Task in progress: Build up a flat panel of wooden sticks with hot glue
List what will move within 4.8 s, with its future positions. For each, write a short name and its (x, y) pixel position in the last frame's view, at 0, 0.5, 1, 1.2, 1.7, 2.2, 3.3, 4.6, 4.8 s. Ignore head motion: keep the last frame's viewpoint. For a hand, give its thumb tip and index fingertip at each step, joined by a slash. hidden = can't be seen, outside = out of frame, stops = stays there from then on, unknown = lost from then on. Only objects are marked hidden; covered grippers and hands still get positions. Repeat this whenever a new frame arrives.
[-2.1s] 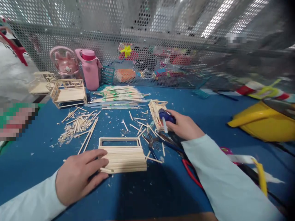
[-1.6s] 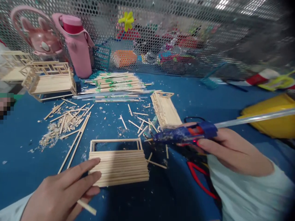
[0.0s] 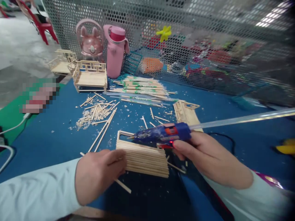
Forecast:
blue hot glue gun: (164, 134) (146, 133) (145, 133) (172, 132) (197, 118) (199, 123) stops
short wooden stick: (119, 182) (120, 180) (119, 180) (118, 179) (129, 172) (160, 160) (139, 143) (141, 146) (141, 145)
left hand: (122, 166)/(127, 162) (121, 163)/(125, 163) (122, 163)/(125, 163) (121, 164)/(125, 163) (120, 169)/(135, 163) (142, 166)/(160, 157) (103, 135)/(120, 137) (122, 147)/(126, 141) (123, 147)/(126, 135)
right hand: (171, 139)/(181, 155) (151, 136)/(158, 149) (150, 138)/(156, 149) (177, 138)/(179, 149) (199, 124)/(200, 118) (177, 169)/(169, 161) (162, 146)/(158, 147) (167, 156)/(160, 151) (168, 156)/(161, 150)

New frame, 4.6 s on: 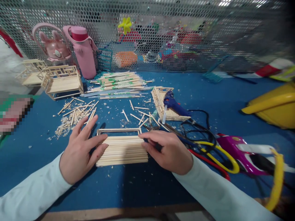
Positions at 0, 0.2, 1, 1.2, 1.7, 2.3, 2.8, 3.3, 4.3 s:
left hand: (103, 144)/(106, 137) (103, 144)/(104, 131) (102, 139)/(106, 131) (104, 136)/(107, 133) (104, 136)/(105, 138) (100, 139)/(98, 129) (98, 146)/(99, 150) (98, 146)/(96, 139) (99, 148)/(106, 139)
right hand: (144, 141)/(139, 138) (144, 141)/(139, 137) (147, 139)/(145, 137) (141, 147)/(137, 142) (139, 147)/(134, 144) (139, 146)/(144, 134) (139, 145)/(143, 136) (138, 145)/(146, 135) (140, 148)/(138, 135)

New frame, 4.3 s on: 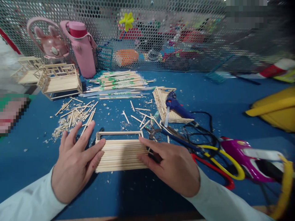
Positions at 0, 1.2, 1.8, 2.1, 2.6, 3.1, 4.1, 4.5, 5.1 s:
long wooden stick: (91, 117) (91, 117) (91, 117) (91, 117) (91, 117) (91, 117) (125, 110) (124, 117) (124, 119)
left hand: (98, 152)/(105, 142) (95, 123)/(98, 121) (103, 133)/(105, 133) (101, 133)/(99, 133) (64, 107)/(63, 111) (80, 125)/(79, 130) (93, 131)/(92, 127) (94, 132)/(94, 127) (100, 137)/(95, 127)
right hand: (141, 152)/(139, 139) (181, 133)/(169, 127) (176, 129)/(167, 127) (166, 133)/(165, 135) (168, 131)/(159, 114) (157, 132)/(148, 123) (150, 136)/(147, 140) (146, 135)/(141, 135) (147, 139)/(144, 140)

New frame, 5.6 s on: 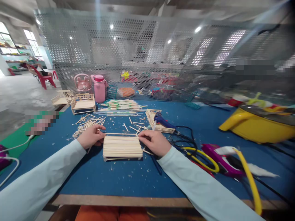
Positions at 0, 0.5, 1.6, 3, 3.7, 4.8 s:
long wooden stick: (122, 137) (128, 134) (138, 138) (124, 125) (120, 133) (122, 140)
dark-handled cutting pliers: (155, 161) (155, 161) (160, 143) (144, 144) (141, 145) (153, 146)
left hand: (108, 135)/(106, 130) (118, 129)/(120, 122) (127, 141)/(130, 142) (122, 128)/(124, 134) (125, 134)/(123, 146) (124, 141)/(130, 127)
right hand: (140, 137)/(138, 140) (140, 133)/(137, 134) (168, 150)/(165, 151) (156, 163)/(140, 133) (153, 160)/(136, 136) (149, 148)/(153, 136)

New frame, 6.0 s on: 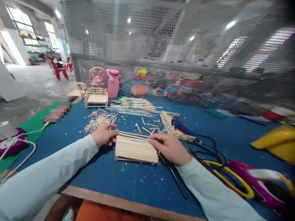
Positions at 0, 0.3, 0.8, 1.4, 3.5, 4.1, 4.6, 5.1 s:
blue hot glue gun: (180, 126) (180, 126) (180, 126) (178, 125) (180, 134) (181, 138) (185, 132) hidden
long wooden stick: (133, 138) (134, 137) (133, 138) (135, 135) (116, 134) (116, 149) (117, 152) (122, 154)
left hand: (119, 131)/(117, 127) (120, 134)/(118, 127) (120, 133)/(117, 127) (123, 127)/(124, 125) (122, 138)/(116, 141) (122, 157)/(120, 146) (121, 160)/(121, 149) (124, 157)/(125, 151)
right hand: (150, 139)/(148, 143) (151, 139)/(147, 143) (170, 129)/(165, 127) (184, 130)/(178, 125) (187, 135)/(184, 145) (183, 137)/(185, 148) (185, 133)/(184, 143) unknown

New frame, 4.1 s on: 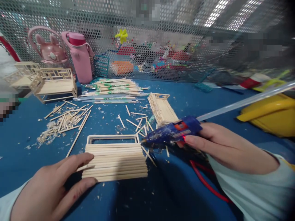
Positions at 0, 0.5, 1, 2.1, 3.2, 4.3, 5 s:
blue hot glue gun: (174, 131) (180, 124) hidden (182, 108) (175, 115) stops
long wooden stick: (83, 168) (86, 172) (89, 179) (89, 170) (130, 186) (112, 144) (114, 145)
left hand: (91, 181)/(92, 159) (91, 185)/(93, 163) (92, 185)/(96, 170) (93, 183)/(94, 166) (115, 197)/(119, 180) (70, 146)/(89, 144) (74, 149)/(89, 144)
right hand: (181, 137)/(180, 146) (184, 131)/(179, 140) unknown

